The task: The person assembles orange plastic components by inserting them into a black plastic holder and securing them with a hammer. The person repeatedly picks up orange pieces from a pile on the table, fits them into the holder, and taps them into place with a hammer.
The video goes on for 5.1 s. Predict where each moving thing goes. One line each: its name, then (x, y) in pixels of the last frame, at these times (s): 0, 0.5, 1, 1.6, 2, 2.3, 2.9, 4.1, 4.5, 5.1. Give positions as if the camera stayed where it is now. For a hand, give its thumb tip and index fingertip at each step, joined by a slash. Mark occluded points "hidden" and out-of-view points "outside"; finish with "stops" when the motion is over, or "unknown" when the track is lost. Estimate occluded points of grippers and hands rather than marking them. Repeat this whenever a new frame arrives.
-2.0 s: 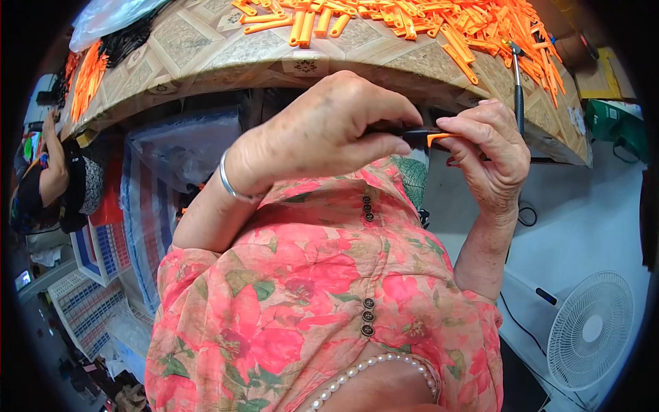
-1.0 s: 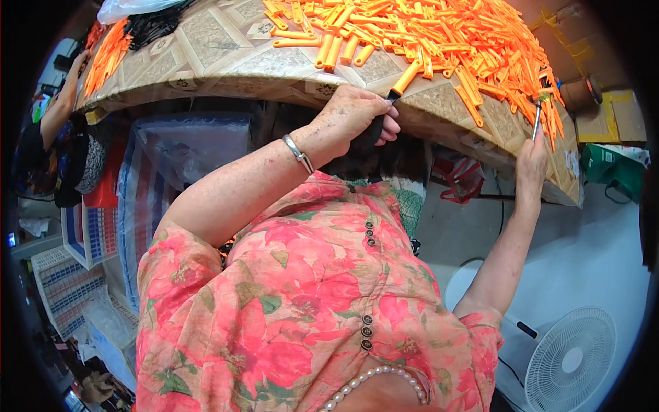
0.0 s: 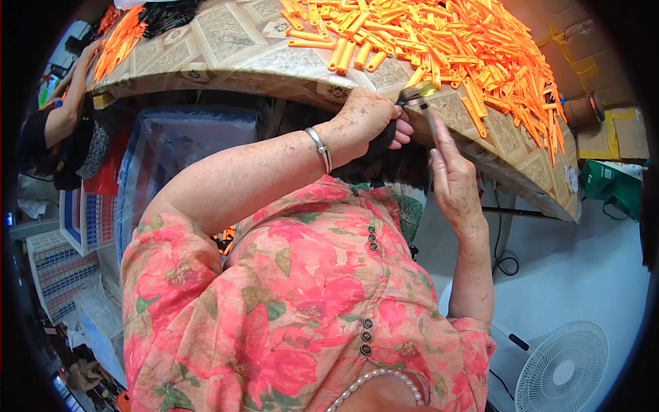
small hammer with black grip: (435, 136) (458, 122) (437, 136) (446, 125) (462, 124) (528, 141) (521, 149) stops
black plastic pasta spoon head: (386, 133) (386, 133) (387, 134) (388, 133) (387, 133) (385, 141) (417, 164) (386, 106) stops
orange plastic handle: (415, 78) (412, 79) (411, 79) (409, 81) (409, 78) (429, 92) (447, 168) (443, 158) (435, 160) (435, 165)
left hand: (401, 108)/(407, 118) (400, 107)/(406, 117) (401, 108)/(407, 116) (401, 107)/(407, 117) (400, 107)/(406, 116) (405, 119)/(413, 121) (412, 168)/(429, 163) (412, 131)/(417, 135) (418, 135)/(427, 136) (420, 149)/(427, 140)
right hand: (441, 151)/(439, 112) (442, 143)/(450, 102) (436, 148)/(437, 110) (444, 140)/(447, 101) (457, 138)/(464, 100) (521, 147)/(532, 127) (445, 175)/(444, 149) (442, 163)/(443, 146) (429, 165)/(439, 146) (425, 164)/(435, 147)

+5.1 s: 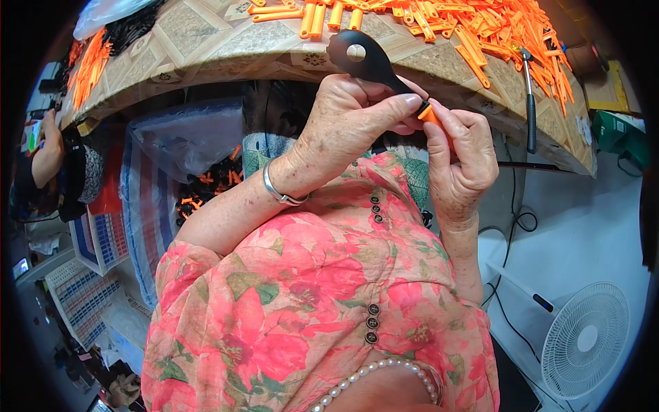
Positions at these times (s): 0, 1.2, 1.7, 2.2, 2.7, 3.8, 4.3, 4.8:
small hammer with black grip: (530, 97) (530, 97) (530, 97) (530, 97) (530, 97) (459, 90) (446, 94) (433, 96)
black plastic pasta spoon head: (375, 66) (374, 64) (384, 125) (371, 129) (388, 118) (384, 103) stops
orange plastic handle: (437, 123) (443, 145) (460, 158) (444, 102) (419, 63) (405, 46) (400, 45) (402, 40)
left hand: (416, 105)/(423, 96) (418, 130)/(427, 110) (396, 117)/(418, 111) (417, 118)/(392, 134) (416, 79)/(411, 114) (401, 62)/(406, 88) (397, 71)/(405, 86) (396, 71)/(403, 85)
right hand: (426, 123)/(433, 101) (428, 136)/(437, 134) (468, 157)/(470, 165) (437, 103)/(448, 110) (423, 70)/(420, 57) (468, 111)/(461, 72) (454, 114)/(449, 72) (444, 123)/(436, 82)

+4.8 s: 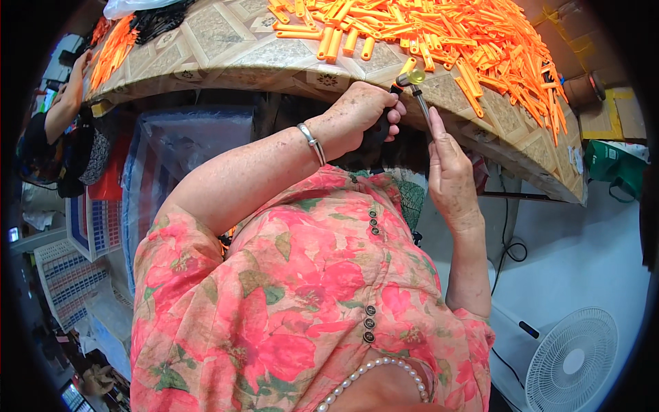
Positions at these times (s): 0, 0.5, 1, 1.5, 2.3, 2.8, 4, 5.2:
small hammer with black grip: (428, 122) (429, 119) (457, 120) (457, 118) (518, 110) (514, 102) stops
black plastic pasta spoon head: (380, 127) (379, 126) (382, 128) (380, 127) (374, 112) (375, 114) (397, 85) (393, 78)
orange plastic handle: (407, 70) (403, 70) (403, 71) (399, 70) (406, 85) hidden (484, 92) (462, 60)
left hand: (398, 98)/(403, 111) (397, 97)/(401, 109) (398, 99)/(402, 111) (397, 100)/(401, 111) (393, 81)/(404, 100) (391, 84)/(403, 99) (399, 85)/(417, 101) (393, 79)/(411, 92)
right hand: (437, 148)/(432, 110) (439, 144)/(439, 103) (441, 148)/(449, 105) (452, 145)/(460, 107) (517, 115)/(521, 98) (408, 107)/(412, 90) (493, 100)/(496, 93) (471, 71)/(475, 58)

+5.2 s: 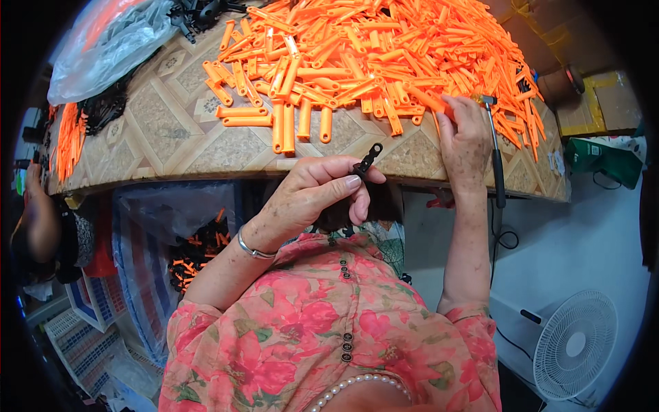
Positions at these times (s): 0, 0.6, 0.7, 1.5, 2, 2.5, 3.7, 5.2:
black plastic pasta spoon head: (359, 171) (334, 163) (336, 163) (326, 189) (336, 196) (345, 207) (379, 206) (378, 208)
orange plastic handle: hidden hidden hidden (388, 147) (381, 167) (386, 187) (409, 203) (402, 206)
left hand: (360, 177)/(380, 181) (338, 161)/(360, 159) (338, 160)/(360, 159) (333, 152)/(347, 134) (349, 154)/(362, 152) (359, 163)/(373, 164) (379, 213)/(380, 218) (374, 214)/(377, 207)
right hand: (443, 114)/(447, 98) (383, 102)/(389, 84) (388, 104)/(396, 90) (412, 162)/(413, 154) (396, 190)/(398, 177) (386, 193)/(383, 172) (402, 211)/(402, 197) (395, 213)/(396, 199)

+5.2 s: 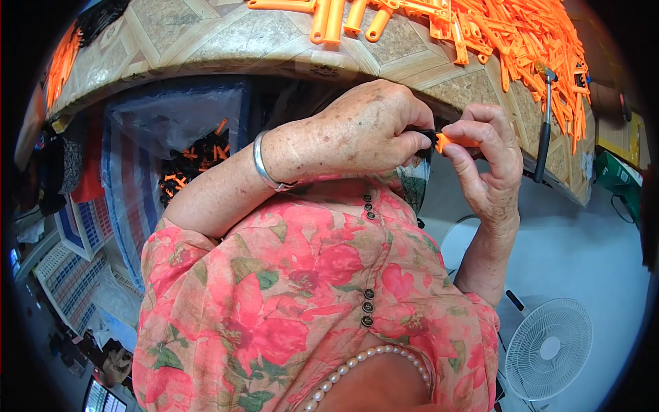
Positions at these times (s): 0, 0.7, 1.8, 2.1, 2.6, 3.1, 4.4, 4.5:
small hammer with black grip: (547, 124) (547, 124) (547, 124) (547, 124) (547, 123) (545, 123) (462, 132) (461, 129)
black plastic pasta spoon head: (424, 137) (427, 136) (421, 137) (412, 132) (377, 144) (385, 138) (395, 139) (395, 139)
orange plastic handle: (455, 142) (466, 142) (451, 141) (440, 136) (437, 80) (427, 65) (422, 56) (423, 54)
left hand: (419, 143)/(422, 136) (423, 144)/(420, 146) (424, 154)/(414, 132) (416, 146)/(404, 128) (415, 114)/(419, 120) (411, 100)/(418, 112) (415, 96)/(423, 108) (416, 95)/(424, 108)
right hand: (443, 149)/(450, 132) (449, 144)/(459, 128) (441, 143)/(451, 137) (430, 140)/(439, 139) (545, 132)/(558, 124) (542, 136)/(545, 125) (470, 163)/(469, 125) (470, 164)/(469, 124)

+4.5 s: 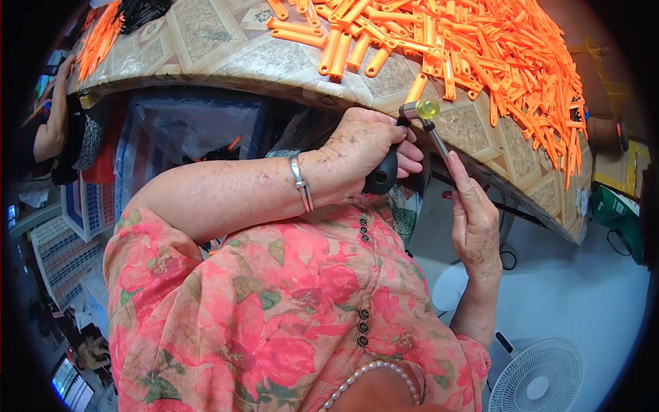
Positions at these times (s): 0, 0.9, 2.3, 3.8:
small hammer with black grip: (447, 161) (455, 167) (454, 168) (452, 174)

